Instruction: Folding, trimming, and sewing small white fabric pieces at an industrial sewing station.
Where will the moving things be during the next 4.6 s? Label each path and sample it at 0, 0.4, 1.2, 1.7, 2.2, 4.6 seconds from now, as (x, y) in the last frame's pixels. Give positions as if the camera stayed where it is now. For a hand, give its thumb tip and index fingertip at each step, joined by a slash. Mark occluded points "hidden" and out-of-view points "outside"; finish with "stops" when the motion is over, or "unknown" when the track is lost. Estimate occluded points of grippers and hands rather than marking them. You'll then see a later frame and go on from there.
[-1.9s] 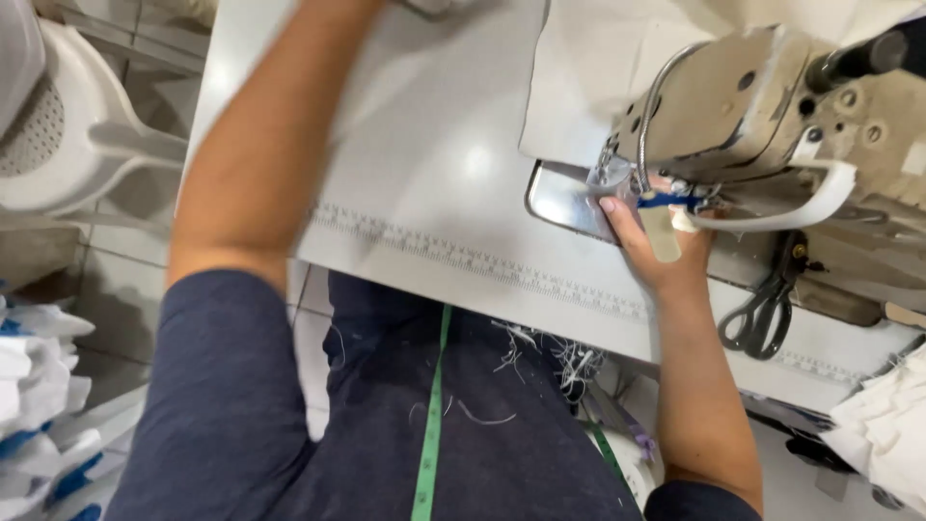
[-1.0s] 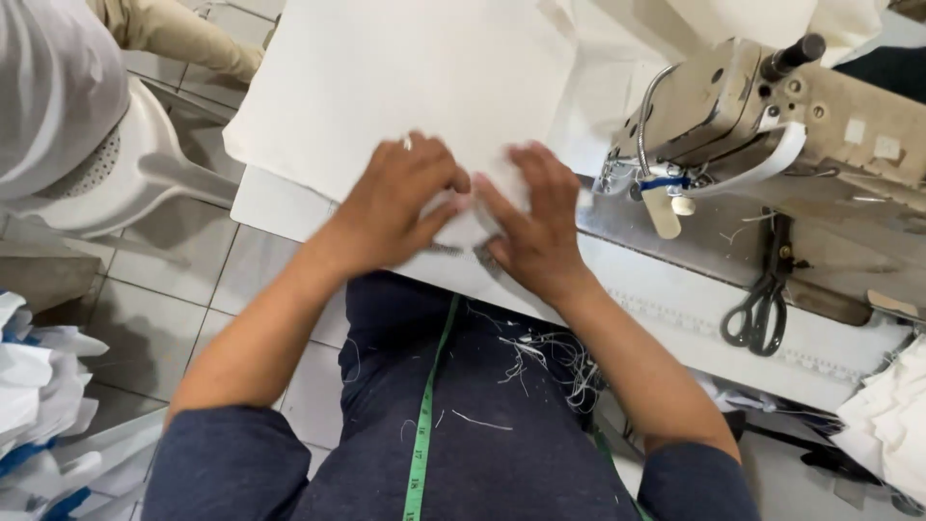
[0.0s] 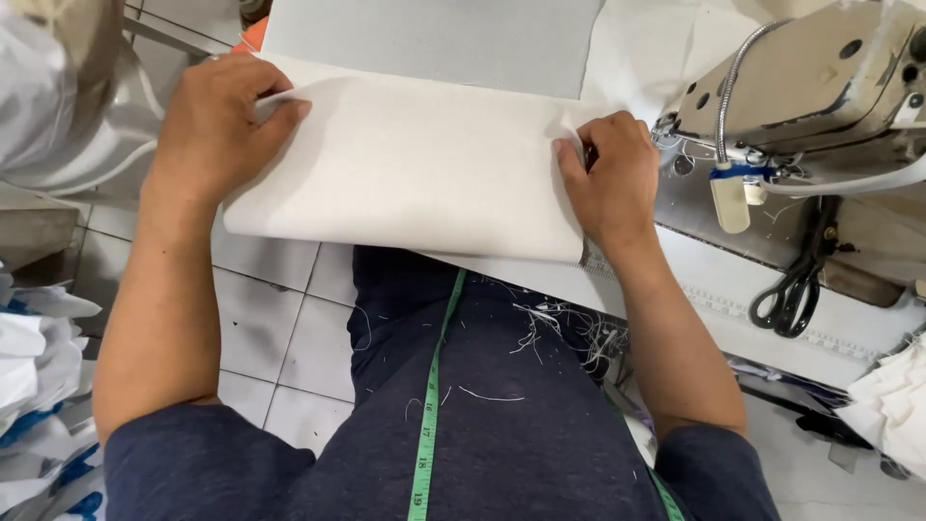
black tailor scissors: (805, 271) (805, 271) (802, 268) (729, 321) (551, 247) (713, 304)
large white fabric panel: (420, 162) (422, 168) (354, 171) (347, 202) (354, 211) (383, 161)
small white fabric piece: hidden hidden hidden hidden (699, 87) (725, 142)
left hand: (297, 105)/(284, 104) (304, 93)/(287, 78) (512, 250)/(536, 170) (510, 259)/(528, 154) (515, 259)/(525, 144) (408, 103)/(375, 71)
right hand: (562, 143)/(580, 156) (570, 135)/(591, 158) (772, 306)/(806, 299) (740, 376)/(721, 373) (542, 309)/(556, 321) (679, 345)/(700, 348)

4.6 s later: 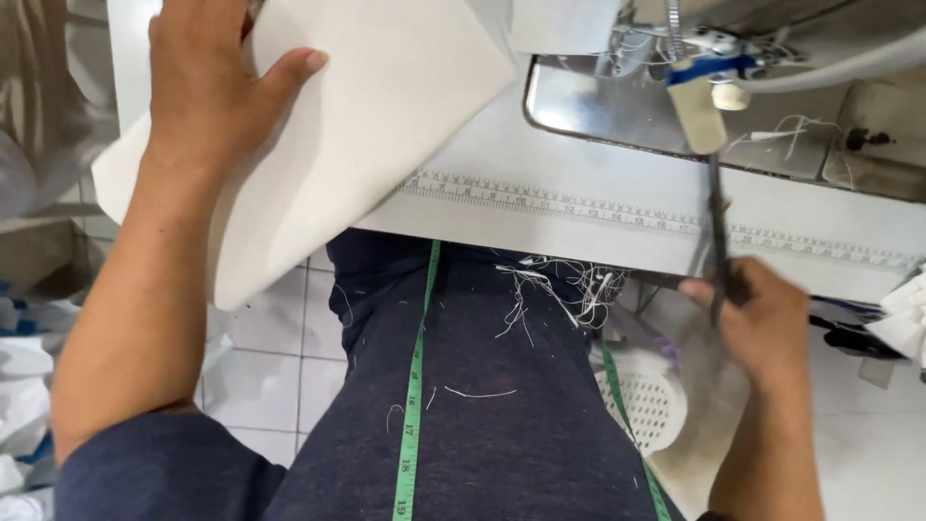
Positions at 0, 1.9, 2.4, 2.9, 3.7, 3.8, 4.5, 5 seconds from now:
black tailor scissors: (718, 232) (773, 163) stops
large white fabric panel: (326, 123) (297, 108) stops
small white fabric piece: (723, 26) hidden hidden outside (425, 176) (413, 166) (414, 141) (409, 145)
left hand: (314, 51)/(256, 18) (588, 350)/(641, 249) (488, 238)/(509, 159) (567, 295)/(601, 236) (298, 240)/(377, 239) (329, 238)/(369, 226) (349, 135)/(329, 107) (349, 128)/(302, 90)

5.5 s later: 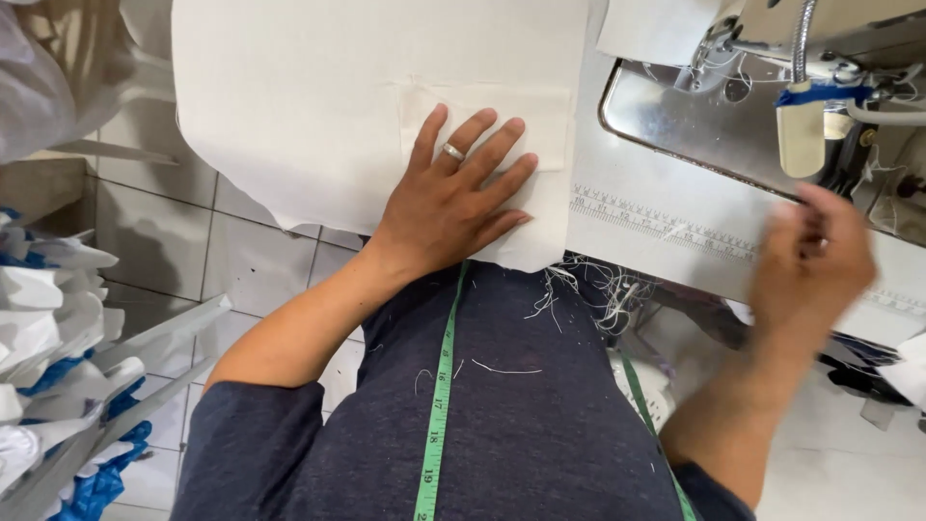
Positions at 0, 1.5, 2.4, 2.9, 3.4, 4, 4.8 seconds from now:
black tailor scissors: (839, 181) (592, 248) (722, 250) (846, 226) stops
large white fabric panel: (369, 94) (384, 92) (396, 97) (415, 63) (415, 63) (415, 63) (465, 98)
small white fabric piece: (485, 127) (517, 120) (513, 121) (512, 163) (515, 132) (512, 135) (580, 175)
left hand: (534, 213)/(529, 162) (579, 199)/(576, 139) (517, 191)/(520, 132) (434, 182)/(448, 178) (454, 94)/(429, 103) (457, 103)/(424, 112) (614, 190)/(648, 115)
right hand: (789, 217)/(798, 186) (592, 321)/(574, 323) (689, 313)/(692, 313) (649, 246)/(707, 175) (577, 161)/(628, 119) (575, 169)/(612, 144) (653, 167)/(657, 154)

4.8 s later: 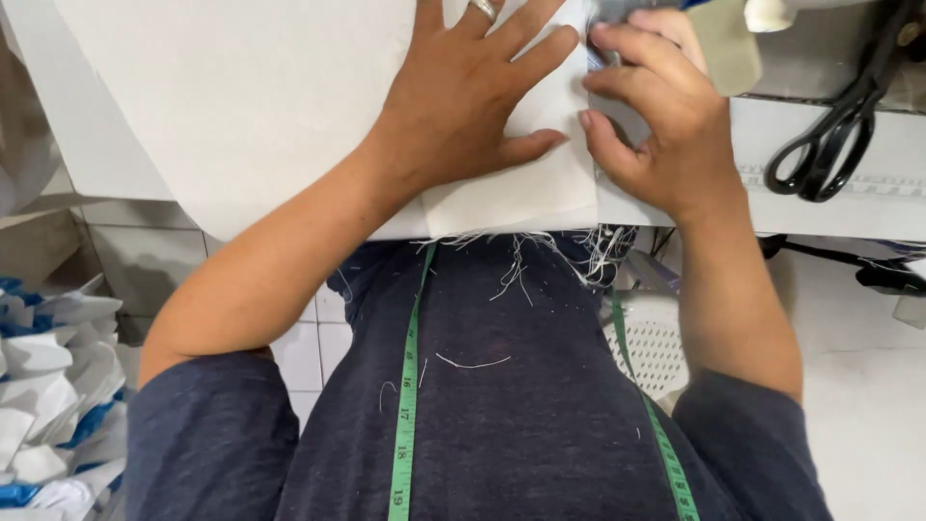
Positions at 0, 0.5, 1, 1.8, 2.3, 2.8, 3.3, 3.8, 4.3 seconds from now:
large white fabric panel: (311, 87) (351, 67) (362, 100) (352, 117) (329, 55) outside outside outside outside
small white fabric piece: (506, 130) (528, 120) (497, 84) (499, 79) (509, 7) hidden hidden hidden hidden
right hand: (586, 101)/(586, 84) (602, 66)/(605, 27) (582, 108)/(604, 39) (597, 168)/(584, 137) (623, 58)/(605, 17) (646, 32)/outside (616, 42)/outside (619, 26)/(627, 3) (618, 26)/outside

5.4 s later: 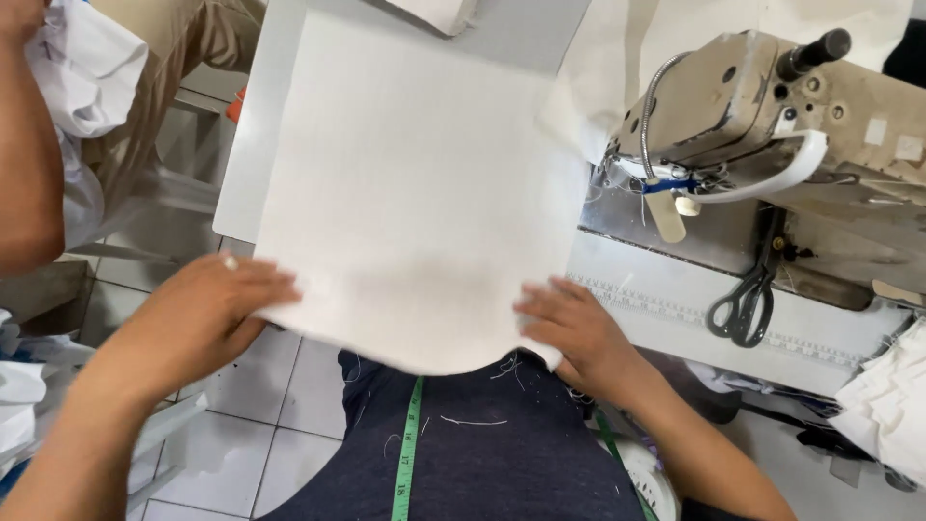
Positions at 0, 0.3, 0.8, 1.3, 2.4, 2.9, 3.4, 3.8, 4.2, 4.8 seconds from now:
black tailor scissors: (755, 282) (755, 282) (755, 282) (755, 282) (756, 284) (646, 350) (563, 306) (560, 307) (556, 303) (562, 311)
large white fabric panel: (420, 195) (403, 197) (416, 186) (407, 188) (385, 190) (375, 201) (379, 204) (381, 207) (387, 209) (394, 204)
left hand: (256, 313)/(304, 287) (278, 200)/(289, 192) (320, 111)/(306, 122) (365, 132)/(346, 67) (533, 230)/(530, 171) (536, 204)/(510, 141) (544, 206)/(515, 136) (542, 204)/(514, 145) (546, 203)/(514, 144) (551, 225)/(524, 151)
right hand: (547, 337)/(518, 329) (516, 236)/(514, 216) (561, 177)/(584, 198) (558, 183)/(591, 186) (732, 313)/(755, 303) (659, 415)/(638, 409) (556, 364)/(557, 370) (548, 361)/(556, 375) (549, 352)/(543, 369) (587, 370)/(560, 379)

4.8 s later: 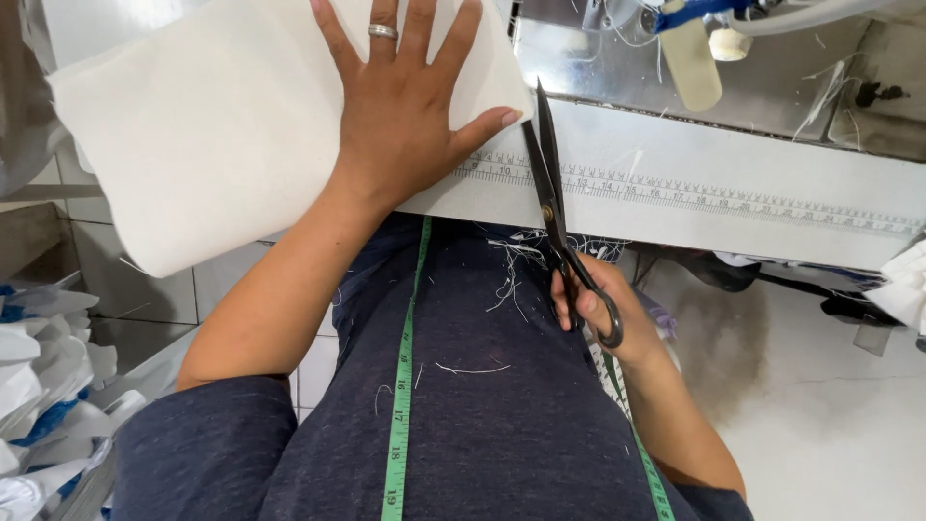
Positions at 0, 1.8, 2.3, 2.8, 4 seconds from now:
black tailor scissors: (554, 217) (818, 119) stops
large white fabric panel: (275, 116) (283, 39) outside (320, 24) (287, 82)
small white fabric piece: hidden outside outside hidden (411, 109)
left hand: (527, 107)/outside outside (244, 218)/(270, 174) (421, 142)/outside (341, 168)/(352, 163)
right hand: (582, 298)/(554, 300) outside outside unknown

